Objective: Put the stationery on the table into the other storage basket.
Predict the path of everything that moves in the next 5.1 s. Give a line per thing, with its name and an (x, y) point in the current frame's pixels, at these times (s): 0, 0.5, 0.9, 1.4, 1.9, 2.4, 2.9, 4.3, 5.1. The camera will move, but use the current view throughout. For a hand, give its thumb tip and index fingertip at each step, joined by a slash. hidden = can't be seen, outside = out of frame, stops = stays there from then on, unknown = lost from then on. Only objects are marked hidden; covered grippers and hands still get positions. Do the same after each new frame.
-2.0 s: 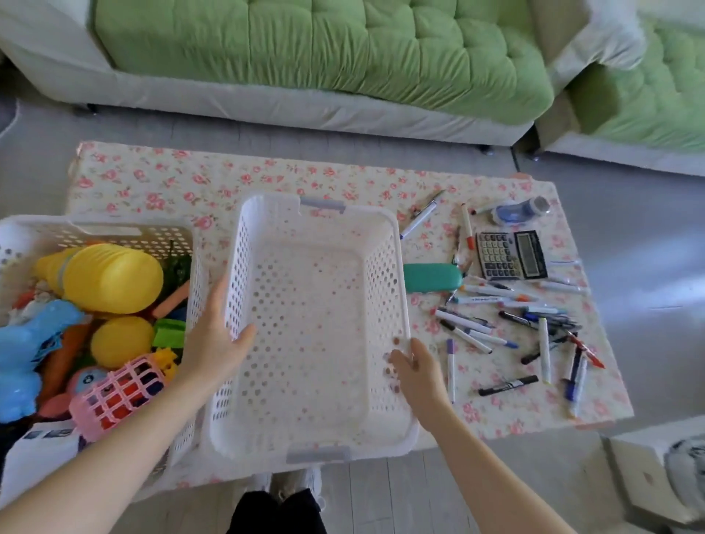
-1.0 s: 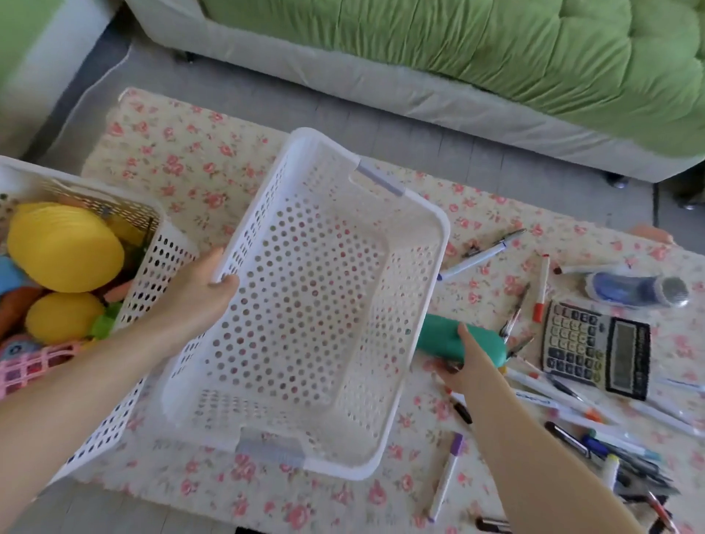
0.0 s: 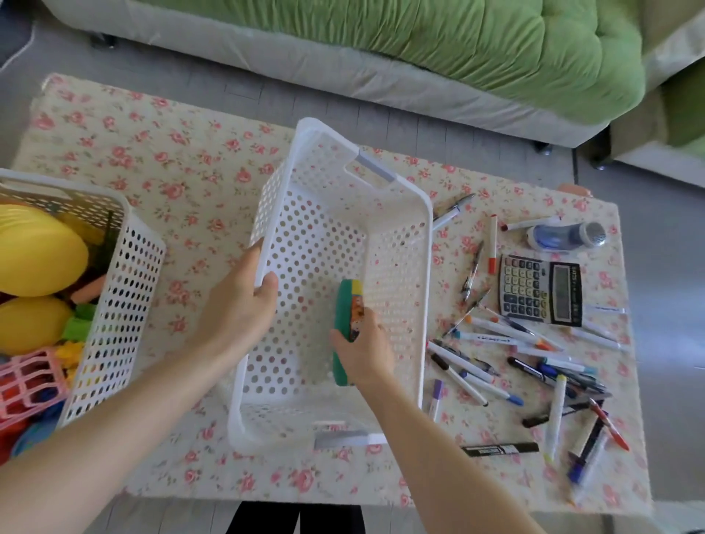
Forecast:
white perforated basket with grey handles: (331, 288) (327, 290) (359, 290) (449, 252) (465, 252) (399, 257) (346, 287) (474, 225) (459, 262)
green cartoon pencil case: (348, 330) (349, 317) (383, 263) (410, 239) stops
desk calculator: (540, 291) (540, 291) (540, 291) (532, 291) (522, 293) (522, 279) (347, 229) (361, 209) (361, 209)
left hand: (276, 264)/(268, 229) (266, 260)/(256, 227) (308, 253)/(297, 218) (416, 215)/(406, 195) (434, 216)/(437, 196) (358, 208)/(352, 187) (291, 219)/(297, 188) (433, 187)/(454, 168) (409, 218)/(441, 212)
right hand: (335, 328)/(356, 313) (331, 324)/(366, 303) (383, 263)/(403, 253) (589, 300)/(583, 297) (576, 303)/(567, 304) (583, 311)/(572, 309) (393, 246)/(380, 242) (562, 223)/(531, 238) (549, 254)/(539, 273)

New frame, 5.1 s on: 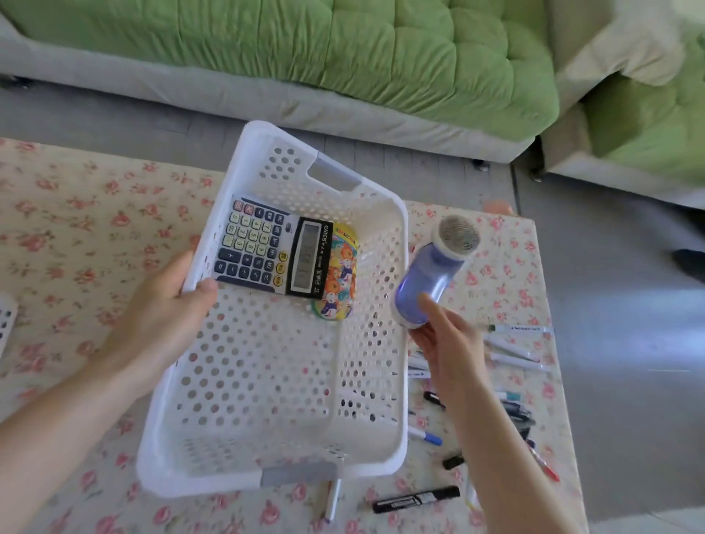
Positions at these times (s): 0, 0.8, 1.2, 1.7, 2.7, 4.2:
white perforated basket with grey handles: (281, 319) (85, 407) (141, 331) (156, 266) (223, 267) (335, 218)
blue and white lint remover: (434, 272) (211, 307) stops
bunch of white markers and thin pens: hidden (331, 272) (331, 272) (356, 235) (388, 287) (259, 432)
left hand: (220, 273)/(243, 266) outside/(6, 345) (57, 303)/(75, 298) (88, 244)/(100, 207) (163, 244)/(183, 220) (292, 184)/(320, 167)
right hand: (411, 295)/(409, 315) (236, 341)/(227, 340) (351, 274)/(343, 287) (349, 234)/(358, 239) (380, 301)/(384, 307) (442, 233)/(441, 248)

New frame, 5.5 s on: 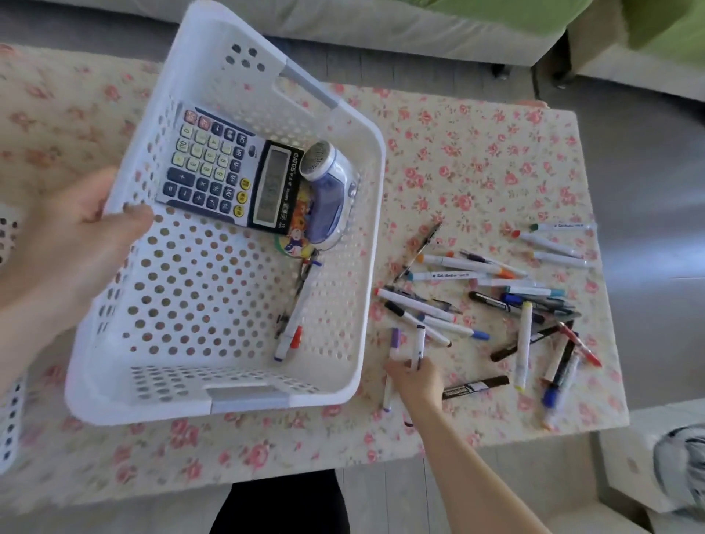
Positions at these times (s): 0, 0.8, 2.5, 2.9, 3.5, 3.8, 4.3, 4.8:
white perforated basket with grey handles: (229, 229) (311, 267) (276, 204) (268, 199) (253, 207) (246, 207) (239, 205) (247, 202)
bunch of white, purple-capped and black markers: (414, 369) (462, 371) (291, 298) stops
bunch of blue-, black- and red-capped markers: (427, 316) (427, 316) (419, 334) (414, 321) (354, 301) (323, 306) (320, 290) (304, 294)
left hand: (154, 214)/(152, 200) (244, 240)/(279, 226) (208, 187)/(240, 154) (196, 185)/(232, 158) (184, 180)/(204, 144) (174, 190)/(191, 140) (162, 188)/(178, 143) (173, 189)/(171, 169)
right hand: (391, 358)/(403, 367) (452, 363)/(450, 376) (437, 312)/(431, 326) (414, 296)/(422, 305) (340, 266)/(350, 264) (286, 281)/(305, 285) (312, 233)/(319, 257) (280, 262)/(308, 253)

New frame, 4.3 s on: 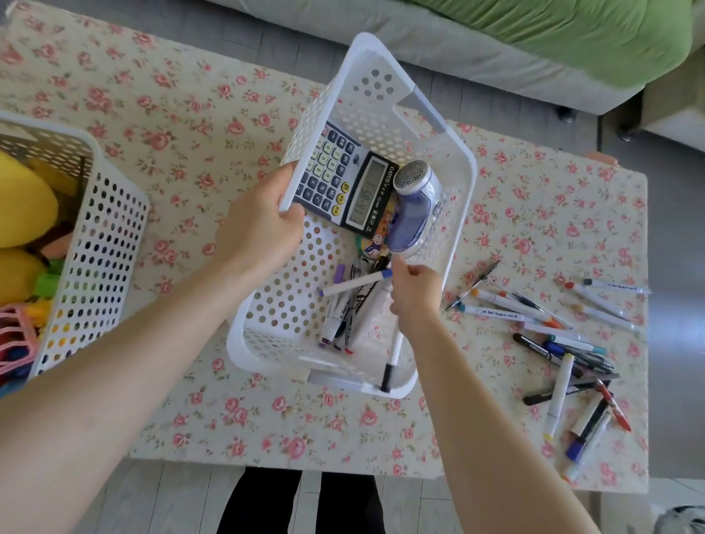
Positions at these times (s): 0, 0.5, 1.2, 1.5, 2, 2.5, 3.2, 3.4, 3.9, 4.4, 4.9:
white perforated basket with grey handles: (355, 226) (359, 223) (387, 226) (421, 216) (449, 212) (456, 204) (453, 209) (457, 209) (470, 201) (511, 196) (493, 193)
bunch of blue-, black- and red-capped markers: (377, 303) (354, 302) (366, 283) stops
bunch of orange- and teal-tipped markers and a pen: (492, 304) (492, 304) (480, 291) (473, 289) (502, 307) (489, 311) (506, 312) (435, 293) (405, 279) stops
bunch of orange- and lilac-capped markers: (539, 313) (539, 313) (539, 313) (539, 313) (539, 313) (539, 313) (539, 313) (539, 313) (539, 313) (529, 298) (525, 305)
left hand: (296, 201)/(315, 163) (304, 203)/(300, 183) (326, 186)/(341, 185) (368, 179)/(391, 181) (402, 174)/(432, 176) (413, 172)/(424, 175) (406, 176)/(422, 163) (409, 178)/(428, 161) (427, 162)/(446, 148) (475, 158)/(496, 152) (460, 153)/(475, 139)
right hand: (396, 255)/(403, 280) (357, 274)/(381, 270) (480, 292)/(473, 310) (470, 287)/(472, 302) (517, 300)/(513, 314) (497, 287)/(495, 302) (525, 297)/(520, 300) (458, 281)/(459, 280) (555, 304)/(543, 308) (541, 280)/(534, 297) (539, 288)/(524, 317)

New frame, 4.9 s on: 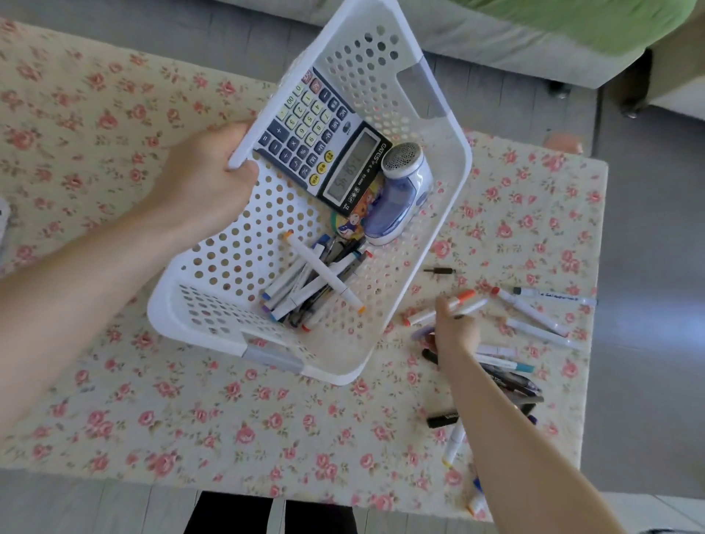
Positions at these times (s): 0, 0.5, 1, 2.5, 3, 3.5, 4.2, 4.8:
white perforated basket with grey handles: (314, 198) (299, 196) (246, 137) (383, 236) (465, 205) (470, 200) (413, 291) (383, 347)
bunch of orange- and lilac-capped markers: (447, 313) (458, 260) (433, 219) (331, 300) stops
bunch of three white markers: (541, 314) (541, 314) (541, 314) (541, 314) (533, 311) (542, 305) (393, 366) (390, 394)
left hand: (250, 152)/(281, 134) (236, 145)/(258, 153) (173, 98)/(202, 77) (315, 195)/(343, 171) (411, 163)/(458, 161) (414, 161)/(465, 156) (336, 247)/(375, 258) (308, 304)/(338, 320)
right hand: (443, 299)/(419, 331) (442, 260)/(435, 268) (410, 212)/(412, 228) (463, 312)/(446, 313) (530, 307)/(521, 319) (540, 287)/(544, 300) (396, 350)/(402, 367) (434, 423)/(424, 423)

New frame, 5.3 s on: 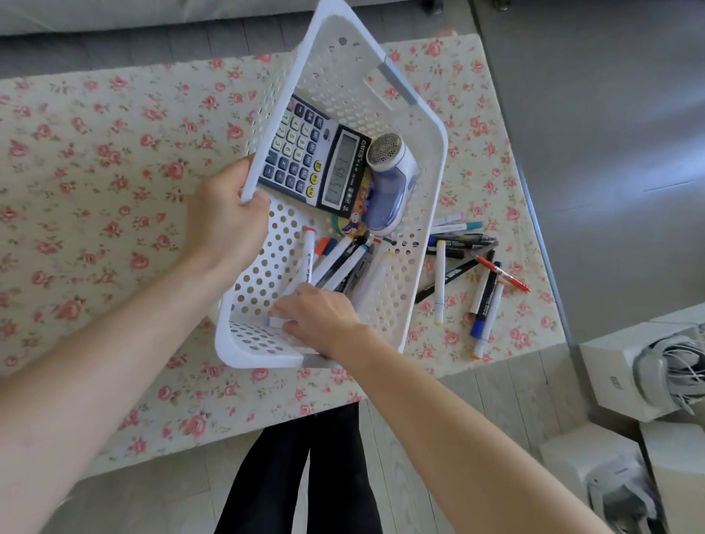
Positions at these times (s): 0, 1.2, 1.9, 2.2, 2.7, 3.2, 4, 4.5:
white perforated basket with grey handles: (331, 198) (335, 195) (325, 162) (326, 163) (321, 166) (314, 167) (297, 168) (298, 172)
bunch of yellow-tipped, white and dark blue markers: (481, 303) (481, 303) (491, 303) (487, 306) (465, 311) (378, 256) (318, 253) (318, 253)
left hand: (260, 188)/(286, 170) (266, 179)/(287, 151) (259, 152)/(286, 132) (261, 157)/(286, 144) (255, 156)/(285, 147) (246, 154)/(264, 134) (227, 153)/(241, 117) (242, 126)/(232, 124)
right hand: (286, 313)/(279, 306) (425, 242)/(414, 241) (493, 294)/(499, 302) (469, 296)/(487, 310) (449, 302)/(461, 310) (360, 255)/(363, 253) (413, 242)/(403, 244) (489, 257)/(476, 266)

